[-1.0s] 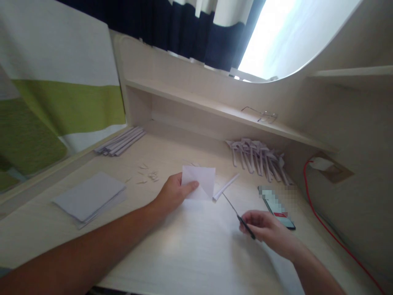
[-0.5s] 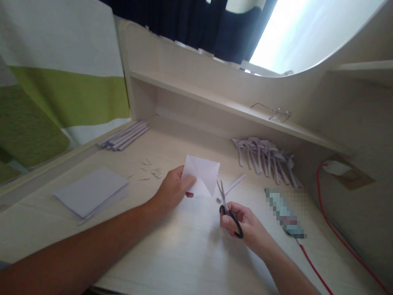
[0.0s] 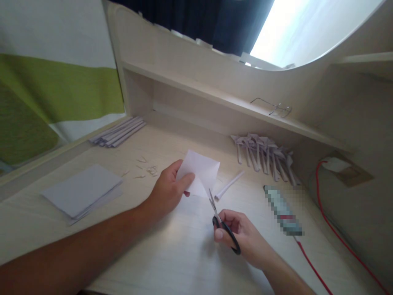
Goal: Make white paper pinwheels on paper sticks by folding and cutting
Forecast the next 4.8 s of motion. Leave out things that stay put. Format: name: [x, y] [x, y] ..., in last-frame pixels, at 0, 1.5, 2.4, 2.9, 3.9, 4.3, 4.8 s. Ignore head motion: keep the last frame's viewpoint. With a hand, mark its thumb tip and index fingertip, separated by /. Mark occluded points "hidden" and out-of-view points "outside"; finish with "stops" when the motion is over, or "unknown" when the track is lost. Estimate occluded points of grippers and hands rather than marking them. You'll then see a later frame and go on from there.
creased white paper square: [200, 173] [201, 175] [204, 179] [206, 180] [199, 169] [212, 213] [217, 200]
black-handled scissors: [219, 219] [217, 218] [218, 217] [218, 217] [218, 222] [241, 202] [248, 203]
left hand: [197, 175]/[194, 174] [196, 177]/[190, 187] [199, 183]/[195, 191] [202, 184]/[196, 193] [195, 173]/[189, 181] [205, 211]/[206, 212] [213, 209]/[212, 214]
right hand: [210, 239]/[218, 232] [210, 235]/[222, 233] [209, 231]/[222, 232] [209, 229]/[222, 233] [211, 247]/[223, 237] [222, 214]/[231, 206] [225, 207]/[230, 206]

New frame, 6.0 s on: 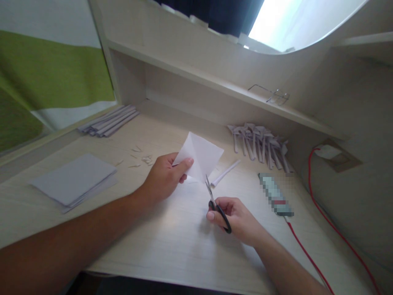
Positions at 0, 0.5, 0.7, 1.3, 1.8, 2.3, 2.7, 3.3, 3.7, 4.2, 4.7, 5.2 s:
creased white paper square: [198, 157] [200, 158] [200, 159] [200, 158] [200, 158] [203, 164] [203, 164] [204, 165] [204, 166] [204, 164] [199, 158] [208, 193]
black-handled scissors: [214, 203] [215, 203] [215, 202] [214, 201] [214, 200] [215, 201] [215, 200] [215, 200] [216, 200] [215, 198] [213, 204] [233, 177]
left hand: [194, 160]/[186, 173] [196, 161]/[187, 175] [196, 161]/[188, 175] [196, 162]/[187, 175] [196, 160]/[188, 175] [199, 165]/[190, 179] [200, 165]/[190, 179] [201, 167]/[191, 181] [201, 168]/[191, 182] [201, 168]/[191, 182] [195, 163]/[189, 169] [203, 198]/[204, 193]
right hand: [204, 217]/[215, 222] [205, 216]/[215, 222] [205, 215]/[216, 222] [206, 212]/[218, 222] [205, 212]/[219, 222] [205, 211]/[215, 220] [204, 211]/[217, 221] [204, 210]/[217, 220] [204, 210]/[217, 219] [205, 209]/[219, 220] [206, 224]/[215, 222] [219, 188]/[220, 187]

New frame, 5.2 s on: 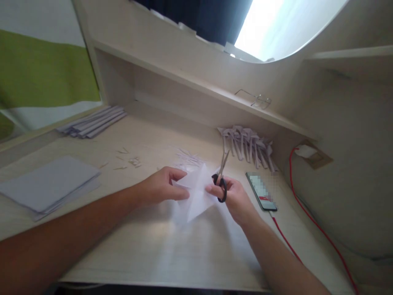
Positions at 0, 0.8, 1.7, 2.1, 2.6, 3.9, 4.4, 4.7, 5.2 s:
creased white paper square: [196, 192] [196, 171] [185, 154] stops
black-handled scissors: [220, 176] [219, 177] [200, 196] stops
left hand: [191, 197]/[192, 192] [191, 172]/[188, 178] [179, 156]/[175, 166] [180, 158]/[176, 169] [180, 158]/[175, 169] [179, 158]/[174, 171] [181, 161]/[177, 168] [182, 161]/[176, 169] [182, 162]/[176, 172]
right hand: [207, 187]/[208, 186] [202, 187]/[203, 190] [188, 209]/[196, 213] [188, 209]/[197, 216] [188, 208]/[198, 215] [188, 208]/[200, 218] stops

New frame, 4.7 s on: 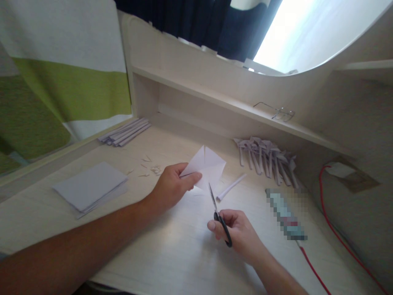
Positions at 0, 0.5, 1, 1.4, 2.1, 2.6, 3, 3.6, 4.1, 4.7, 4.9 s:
creased white paper square: [205, 170] [204, 170] [205, 169] [209, 171] [208, 171] [206, 170] [207, 173] [208, 177] [209, 178] [207, 178] [212, 211]
black-handled scissors: [217, 213] [217, 214] [219, 215] [222, 215] [221, 214] [219, 214] [218, 214] [219, 213] [218, 212] [249, 196] [240, 202]
left hand: [202, 174]/[196, 182] [202, 175]/[195, 185] [203, 176]/[197, 184] [205, 176]/[202, 181] [204, 177]/[201, 181] [202, 176]/[199, 180] [204, 179]/[200, 184] [206, 183]/[202, 188] [205, 183]/[202, 187] [202, 187]/[195, 191] [204, 221]/[203, 222]
right hand: [207, 223]/[219, 236] [206, 224]/[219, 237] [206, 226]/[218, 235] [211, 232]/[220, 237] [211, 229]/[218, 236] [208, 225]/[222, 238] [207, 225]/[221, 237] [207, 224]/[222, 237] [207, 222]/[220, 236] [227, 204]/[232, 204] [222, 210]/[227, 209]

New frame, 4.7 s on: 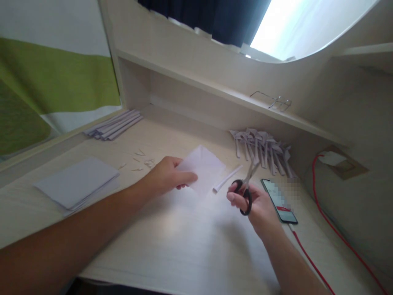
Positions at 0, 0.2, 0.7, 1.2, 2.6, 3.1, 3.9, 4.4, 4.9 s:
creased white paper square: [202, 170] [208, 202] [217, 184] [216, 180] [201, 161] [201, 161] [206, 167] [205, 165] [205, 169]
black-handled scissors: [245, 186] [236, 192] [250, 181] [256, 186] [214, 205] stops
left hand: [197, 178]/[190, 183] [200, 212]/[199, 213] [202, 178]/[198, 176] [205, 167]/[201, 170] [193, 167]/[187, 182] [193, 167]/[187, 181] [198, 174]/[190, 188] stops
right hand: [223, 195]/[228, 195] [218, 200]/[223, 200] [232, 185]/[236, 190] [235, 185]/[238, 185] [204, 219]/[216, 226] [205, 217]/[218, 228] [205, 216]/[216, 225] stops

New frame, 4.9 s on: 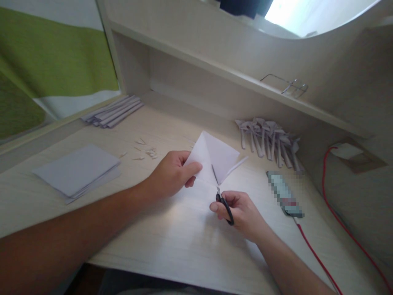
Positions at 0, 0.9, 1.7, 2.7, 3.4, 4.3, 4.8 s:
creased white paper square: [211, 159] [210, 157] [210, 149] [208, 192] [206, 180] [204, 175] [205, 175]
black-handled scissors: [220, 194] [220, 193] [243, 194] [268, 200] hidden hidden hidden
left hand: [202, 166]/[194, 178] [201, 164]/[193, 176] [204, 159]/[196, 169] [208, 194]/[206, 193] [213, 182]/[208, 181] [213, 178]/[209, 177] [216, 179]/[212, 177]
right hand: [208, 204]/[222, 215] [208, 205]/[219, 218] [253, 202]/[252, 200] [215, 188]/[218, 194] [228, 179]/[226, 176] [227, 193]/[224, 194] [226, 193]/[226, 193]

